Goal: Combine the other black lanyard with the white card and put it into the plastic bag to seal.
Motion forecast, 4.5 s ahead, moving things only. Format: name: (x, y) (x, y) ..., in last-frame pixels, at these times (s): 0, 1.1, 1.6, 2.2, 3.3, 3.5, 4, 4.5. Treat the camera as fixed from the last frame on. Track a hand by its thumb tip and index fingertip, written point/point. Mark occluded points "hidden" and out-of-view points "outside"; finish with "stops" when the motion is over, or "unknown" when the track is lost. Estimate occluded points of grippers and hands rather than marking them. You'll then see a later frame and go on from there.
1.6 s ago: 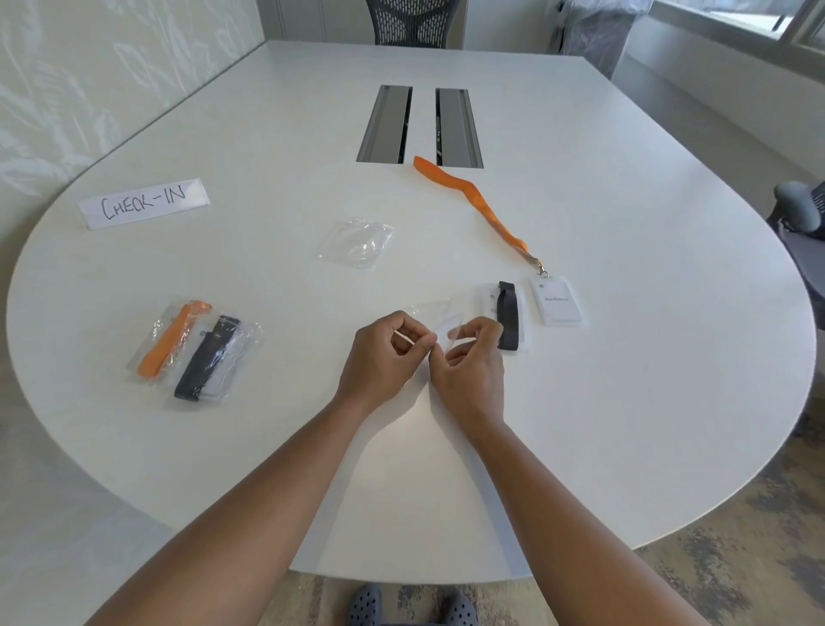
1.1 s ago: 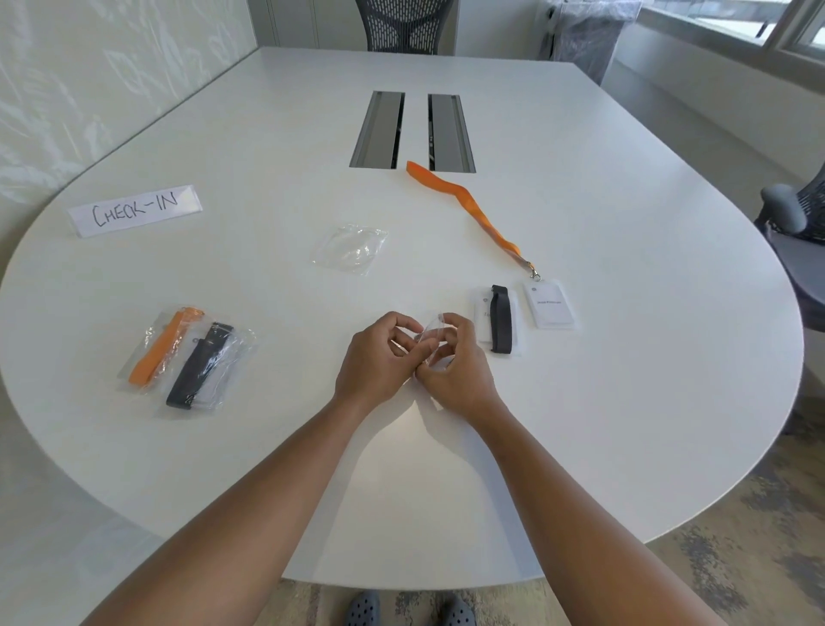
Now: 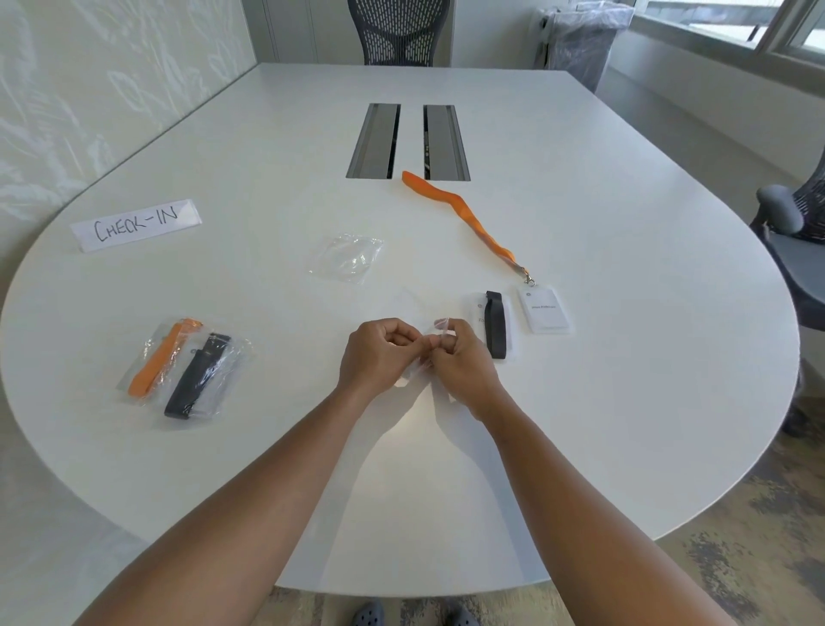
black lanyard with white card: (495, 324) (495, 324) (495, 324) (489, 318) (465, 285) (451, 282) (460, 264) (456, 281)
clear plastic bag: (419, 323) (426, 313) (440, 311) (428, 327) (420, 314) (422, 313) (442, 300) (442, 304)
left hand: (439, 336)/(422, 345) (438, 358)/(440, 268) (446, 338)/(442, 277) (442, 351)/(435, 299) (448, 338)/(426, 282) (456, 336)/(432, 273) (435, 270)/(438, 281) (432, 240)/(436, 253)
right hand: (445, 355)/(435, 327) (430, 339)/(435, 281) (486, 284)/(482, 281) (490, 312)/(497, 288) (471, 283)/(488, 288) (459, 280)/(471, 279) (453, 260)/(469, 246) (445, 251)/(453, 260)

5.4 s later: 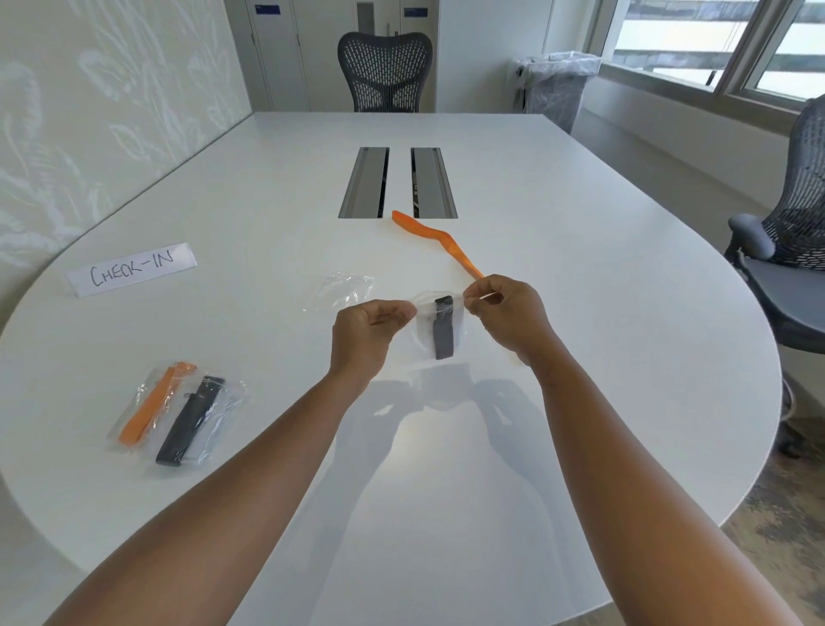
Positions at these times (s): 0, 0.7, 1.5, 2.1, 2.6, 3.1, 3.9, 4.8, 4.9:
black lanyard with white card: (443, 328) (442, 345) (445, 348) (444, 353) (440, 368) (443, 377) (446, 381) (427, 370) (421, 370)
clear plastic bag: (440, 330) (439, 346) (444, 350) (443, 355) (440, 371) (443, 380) (448, 386) (427, 377) (421, 376)
left hand: (413, 308)/(411, 306) (408, 318)/(408, 324) (423, 319)/(422, 324) (418, 320)/(421, 324) (421, 326)/(424, 334) (436, 335)/(437, 329) (435, 343)/(434, 331) (399, 326)/(401, 335) (396, 325)/(399, 333)
right hand: (472, 299)/(467, 299) (467, 315)/(465, 302) (464, 320)/(464, 306) (465, 318)/(473, 306) (453, 333)/(455, 323) (456, 335)/(458, 323) (453, 339)/(475, 324) (458, 348)/(463, 324) (452, 348)/(457, 325)

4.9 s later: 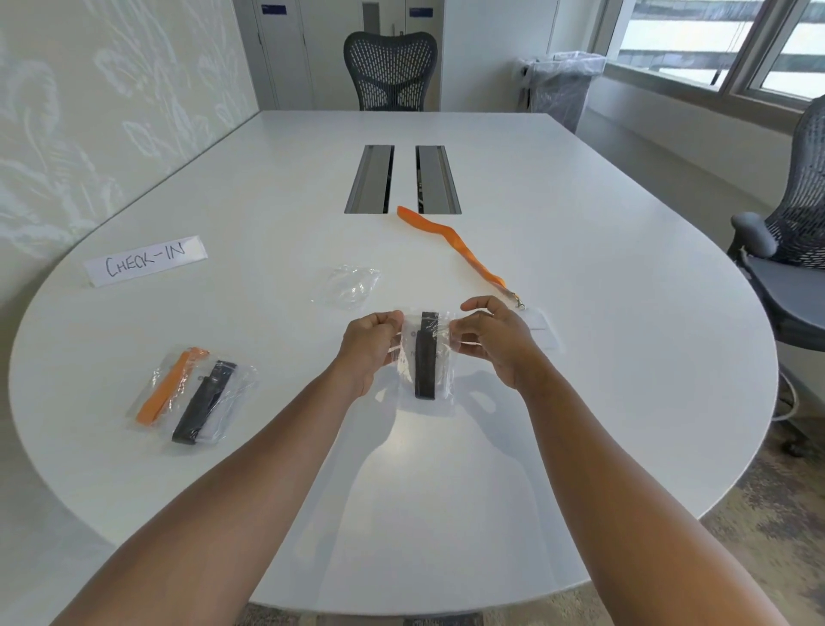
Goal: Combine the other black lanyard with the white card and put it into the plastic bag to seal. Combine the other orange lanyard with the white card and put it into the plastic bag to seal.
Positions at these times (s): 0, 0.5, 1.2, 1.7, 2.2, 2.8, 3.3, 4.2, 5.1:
black lanyard with white card: (425, 355) (384, 353) (254, 379) (241, 410) (246, 408) (252, 404) stops
clear plastic bag: (425, 359) (385, 356) (253, 381) (239, 412) (260, 406) stops
orange lanyard with white card: (482, 268) (482, 268) (482, 268) (482, 268) (482, 268) (482, 268) (493, 272) (472, 297) (436, 280)
left hand: (401, 312)/(404, 321) (365, 297)/(374, 315) (241, 320)/(242, 341) (217, 359)/(219, 361) (293, 329)/(294, 324) (450, 328)/(448, 323) (520, 344)/(500, 325) (476, 327)/(462, 316) (428, 270)/(437, 273)
right hand: (455, 334)/(461, 312) (402, 322)/(404, 333) (299, 353)/(300, 355) (288, 379)/(295, 380) (333, 340)/(346, 344) (492, 315)/(504, 307) (533, 334)/(556, 329) (484, 355)/(481, 345) (428, 316)/(428, 296)

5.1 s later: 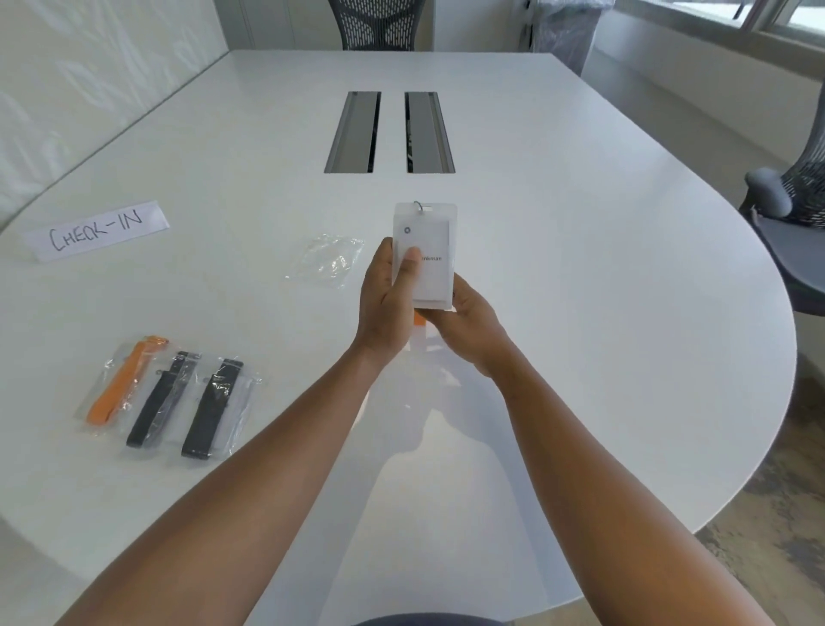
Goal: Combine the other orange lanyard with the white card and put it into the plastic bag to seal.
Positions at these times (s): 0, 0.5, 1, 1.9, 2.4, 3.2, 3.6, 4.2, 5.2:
orange lanyard with white card: (424, 258) (417, 253) (440, 273) (433, 269) (406, 248) (442, 289) (476, 305) (514, 314) (519, 332)
left hand: (413, 248)/(425, 251) (402, 211)/(398, 222) (426, 261)/(434, 263) (425, 261)/(442, 254) (391, 243)/(400, 237) (427, 284)/(433, 289) (465, 299)/(466, 291) (506, 338)/(512, 331) (353, 268)/(352, 264)
right hand: (415, 300)/(416, 276) (423, 295)/(415, 314) (467, 238)/(447, 255) (457, 279)/(435, 287) (423, 312)/(417, 320) (454, 263)/(445, 274) (482, 291)/(477, 286) (527, 324)/(515, 301) (398, 275)/(398, 274)

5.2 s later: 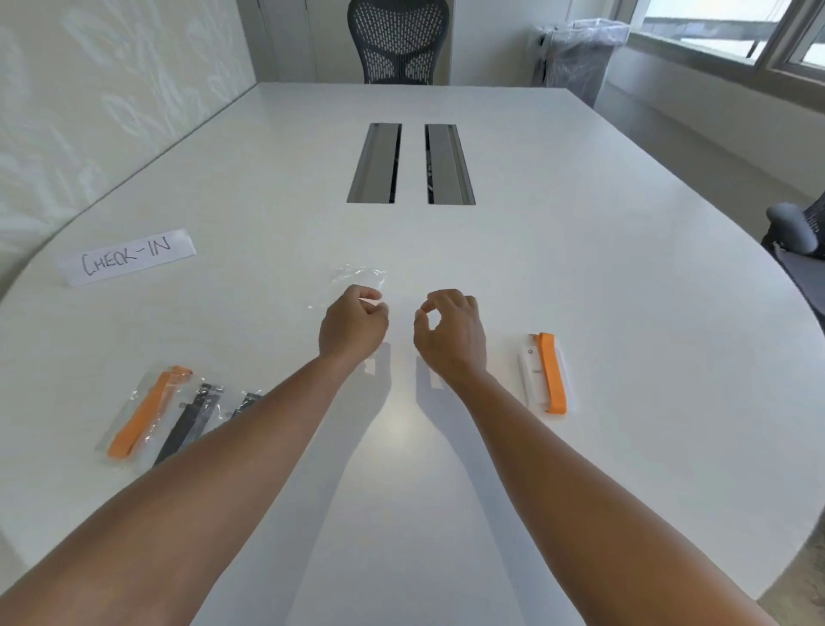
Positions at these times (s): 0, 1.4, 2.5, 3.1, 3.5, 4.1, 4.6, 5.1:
clear plastic bag: (352, 281) (380, 321) (419, 369) (424, 371) (424, 371) (427, 360) (443, 355) (469, 377)
left hand: (379, 302)/(378, 297) (338, 293)/(355, 295) (459, 398)/(450, 385) (433, 390)/(440, 380) (442, 399)/(448, 395) (437, 393)/(437, 396) (434, 386)/(458, 368) (473, 419)/(487, 328)
right hand: (424, 311)/(424, 309) (417, 318)/(430, 315) (468, 397)/(450, 394) (459, 398)/(449, 387) (449, 391)/(451, 388) (458, 398)/(460, 384) (454, 396)/(474, 341) (462, 403)/(478, 336)

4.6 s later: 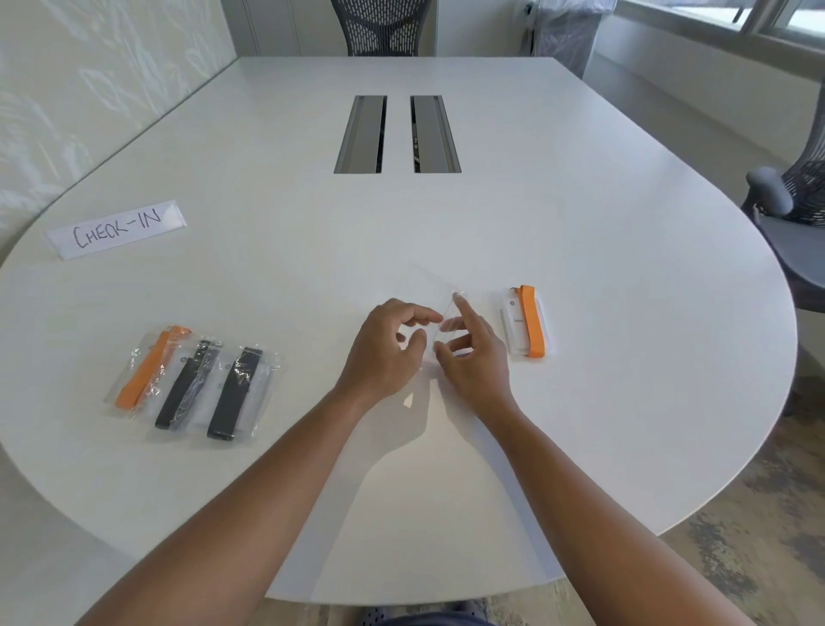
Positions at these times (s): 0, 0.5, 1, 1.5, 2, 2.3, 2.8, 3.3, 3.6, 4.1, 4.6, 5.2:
orange lanyard with white card: (527, 321) (527, 321) (527, 321) (527, 325) (511, 333) (502, 329) (475, 301) (451, 298) (452, 298) (458, 296) (451, 294) (460, 306)
clear plastic bag: (427, 303) (452, 322) (457, 317) (457, 321) (449, 323) (442, 328) (440, 316) (443, 307) (448, 302) (453, 296) (448, 292) (455, 307)
left hand: (420, 333)/(441, 315) (457, 362)/(467, 277) (468, 353)/(470, 275) (470, 349)/(464, 283) (464, 352)/(454, 287) (460, 359)/(448, 295) (472, 341)/(444, 283) (442, 268)/(443, 271) (435, 266)/(440, 271) (427, 248)/(430, 251) (410, 243)/(418, 247) (417, 277)/(422, 276)
right hand: (439, 343)/(456, 291) (446, 347)/(460, 286) (460, 337)/(466, 291) (537, 303)/(527, 273) (510, 309)/(528, 287) (510, 303)/(525, 294) (496, 279)/(508, 277) (480, 278)/(482, 263) (473, 268)/(476, 261) (475, 264)/(478, 259) (464, 258)/(470, 261) (488, 277)/(487, 263)

